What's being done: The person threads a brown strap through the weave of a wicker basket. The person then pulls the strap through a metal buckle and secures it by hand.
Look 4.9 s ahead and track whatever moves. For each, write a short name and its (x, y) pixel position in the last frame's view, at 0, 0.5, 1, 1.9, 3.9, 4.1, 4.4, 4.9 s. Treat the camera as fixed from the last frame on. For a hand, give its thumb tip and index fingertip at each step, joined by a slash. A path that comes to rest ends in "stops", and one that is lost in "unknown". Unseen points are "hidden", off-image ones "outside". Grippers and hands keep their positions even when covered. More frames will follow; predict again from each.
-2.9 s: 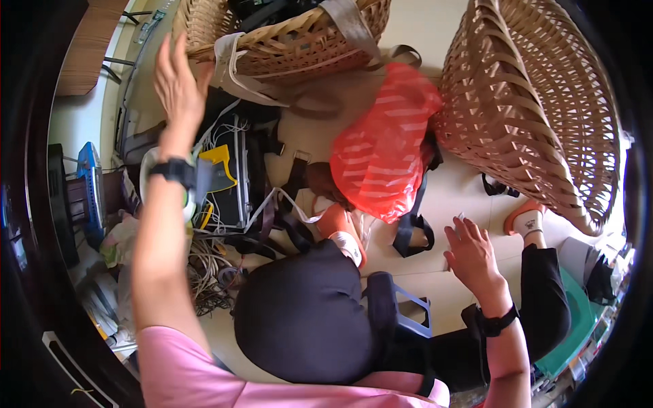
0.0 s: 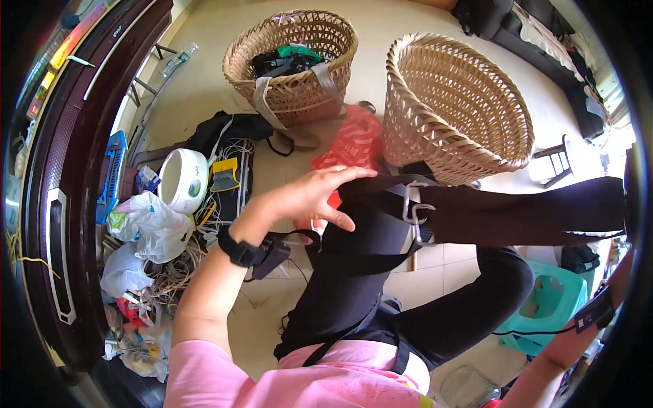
red plastic bag: (349, 148) (349, 148) (349, 148) (349, 148) hidden (230, 1) (273, 32) (269, 30)
brown strap with metal ring and buckle: (449, 212) (459, 144) (354, 128) (334, 171) (362, 236) (366, 240) (362, 238) (360, 235)
left hand: (350, 231)/(372, 172) (396, 12)/outside (319, 9)/outside (335, 113)/(340, 79) unknown

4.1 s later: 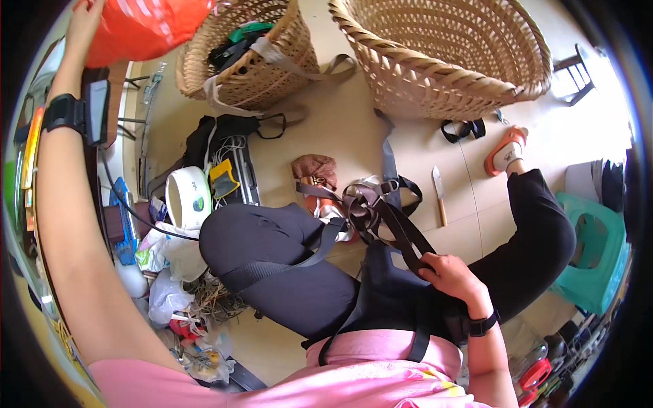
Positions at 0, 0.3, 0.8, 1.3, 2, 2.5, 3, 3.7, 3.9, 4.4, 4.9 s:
red plastic bag: (148, 26) (193, 34) (165, 39) stops
knife with wooden handle: (440, 196) (440, 196) (441, 203) (423, 181) stops
brown cloth rag: (314, 170) (314, 170) (322, 171) (302, 126) (316, 123) stops
short white cord: (367, 182) (367, 182) (367, 182) (386, 176) (457, 156) (465, 228) (391, 225) (323, 222) (329, 193) (321, 139) (321, 139)
wide dark gray strap: (391, 168) (391, 168) (391, 168) (391, 168) (391, 168) (391, 168) (391, 168) (381, 190) (368, 184) (374, 182) (392, 175)
left hand: outside/(110, 2) (175, 27)/(166, 30) (307, 175)/(316, 157) (296, 144)/(287, 129) (354, 200)/(374, 138) (420, 281)/(424, 285) (353, 211)/(385, 225) (321, 234)/(314, 245) (317, 201)/(306, 195) (384, 164)/(376, 151) (386, 158)/(381, 150)
right hand: (422, 273)/(423, 266) (424, 268)/(428, 261) (435, 212)/(446, 212) (367, 189)/(364, 182) (467, 150)/(451, 160) (515, 191)/(504, 190) (442, 208)/(436, 190) (380, 227)/(373, 214) (384, 214)/(379, 207) (389, 158)/(399, 151) (383, 143)/(392, 141)

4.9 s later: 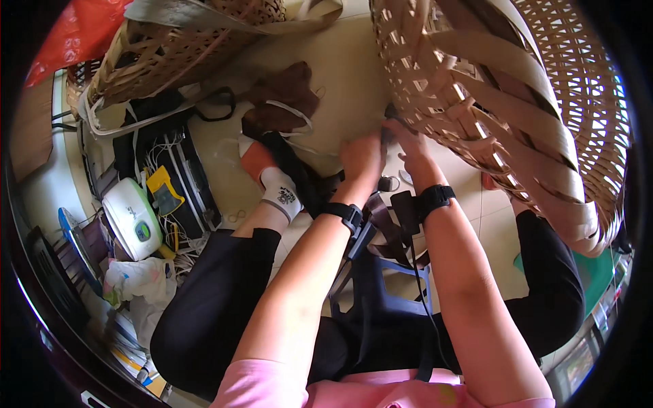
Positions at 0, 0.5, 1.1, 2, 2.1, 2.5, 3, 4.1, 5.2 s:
large empty wicker basket: (505, 107) (505, 107) (505, 107) (520, 42) (532, 50) (390, 15) (362, 46) (490, 32) (495, 76)
thin black strap with metal clips: hidden hidden hidden (471, 105) (478, 104) (475, 96) (456, 116) stops
left hand: (383, 143)/(376, 131) (386, 146)/(380, 131) (318, 107)/(312, 99) (515, 291)/(532, 221) (525, 318)/(531, 254) (484, 60)/(478, 64) (448, 100)/(451, 96) (449, 149)/(446, 143) (526, 107)/(515, 93)
right hand: (382, 125)/(390, 116) (390, 128)/(394, 124) (447, 148)/(444, 143) (486, 122)/(492, 116) (491, 122)/(499, 112) (481, 117)/(486, 111) (523, 107)/(519, 105) unknown

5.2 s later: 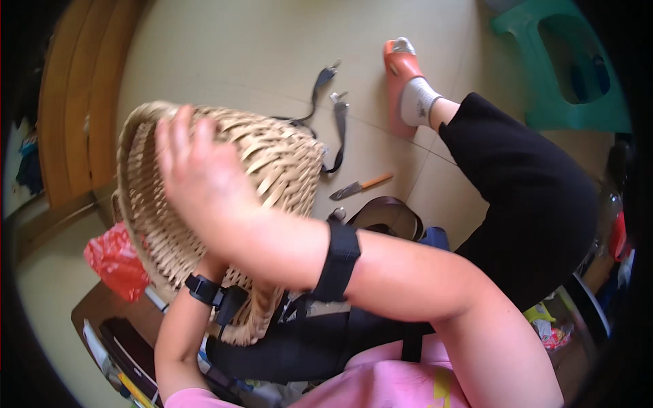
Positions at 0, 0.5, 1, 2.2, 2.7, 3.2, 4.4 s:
large empty wicker basket: (230, 199) (205, 254) (192, 247) (177, 276) (169, 280) (192, 264) (188, 237)
wide dark gray strap: hidden hidden hidden (302, 283) (302, 283) (302, 283) (293, 260)
thin black strap with metal clips: (332, 128) (332, 128) hidden (489, 27) (538, 123) (533, 338) (381, 212)
left hand: (247, 189)/(247, 181) (203, 307)/(198, 297) (245, 330)/(216, 322) (168, 298)/(146, 285) (202, 298)/(163, 280) (234, 318)/(226, 318) (294, 223)/(307, 215)
right hand: (192, 165)/(174, 114) (207, 178)/(192, 107) (343, 138)/(335, 136) outside unknown

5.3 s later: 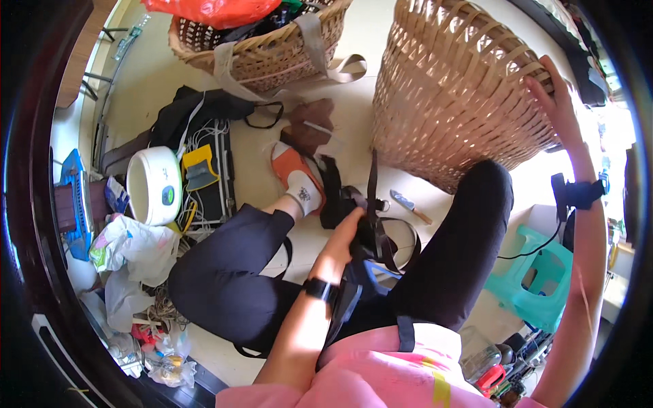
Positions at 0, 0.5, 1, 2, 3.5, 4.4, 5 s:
large empty wicker basket: (464, 97) (463, 94) (464, 109) (469, 93) (474, 114) (524, 179) (524, 179)
brown strap with metal ring and buckle: (388, 237) (388, 237) (388, 237) (388, 237) (388, 237) (349, 218) (380, 214)
wide dark gray strap: (369, 209) (321, 272) (368, 253) (379, 191) (363, 215) (342, 273) (338, 234)
left hand: (366, 206)/(375, 219) outside (349, 289)/(331, 281) (378, 162)/(375, 156) (332, 290)/(337, 286) (324, 351)/(309, 356) (365, 269)/(366, 228)
right hand: (528, 81)/(534, 58) (520, 62)/(527, 44) (516, 66)/(527, 48) (519, 65)/(533, 49) (507, 61)/(525, 47) (385, 210)/(389, 202) (409, 208)/(412, 202)

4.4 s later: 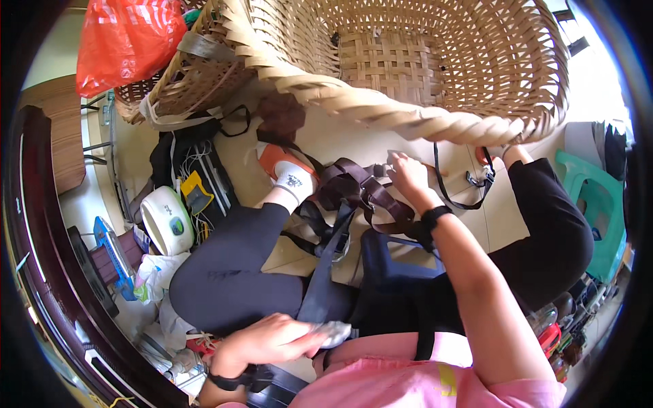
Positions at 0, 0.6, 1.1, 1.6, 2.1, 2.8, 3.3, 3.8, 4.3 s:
brown strap with metal ring and buckle: (357, 191) (379, 181) (411, 277) (387, 282) (379, 292) (373, 279) (402, 291) (397, 281) (394, 285)
wide dark gray strap: (326, 265) (321, 222) stops
left hand: (313, 348)/(304, 352) (354, 256)/(342, 212) (401, 305)/(410, 289) (372, 288)/(379, 272) (375, 339)/(382, 261) (355, 273)/(375, 253) (377, 285)/(412, 272) (380, 293)/(396, 256) (385, 300)/(401, 268)
right hand: (389, 174)/(391, 164) (403, 169)/(407, 161) (447, 295)/(460, 274) (407, 332)/(419, 323) (402, 330)/(405, 325) (403, 304)/(407, 291) (427, 264)/(422, 260) (435, 284)/(432, 274) (417, 279)/(424, 265)

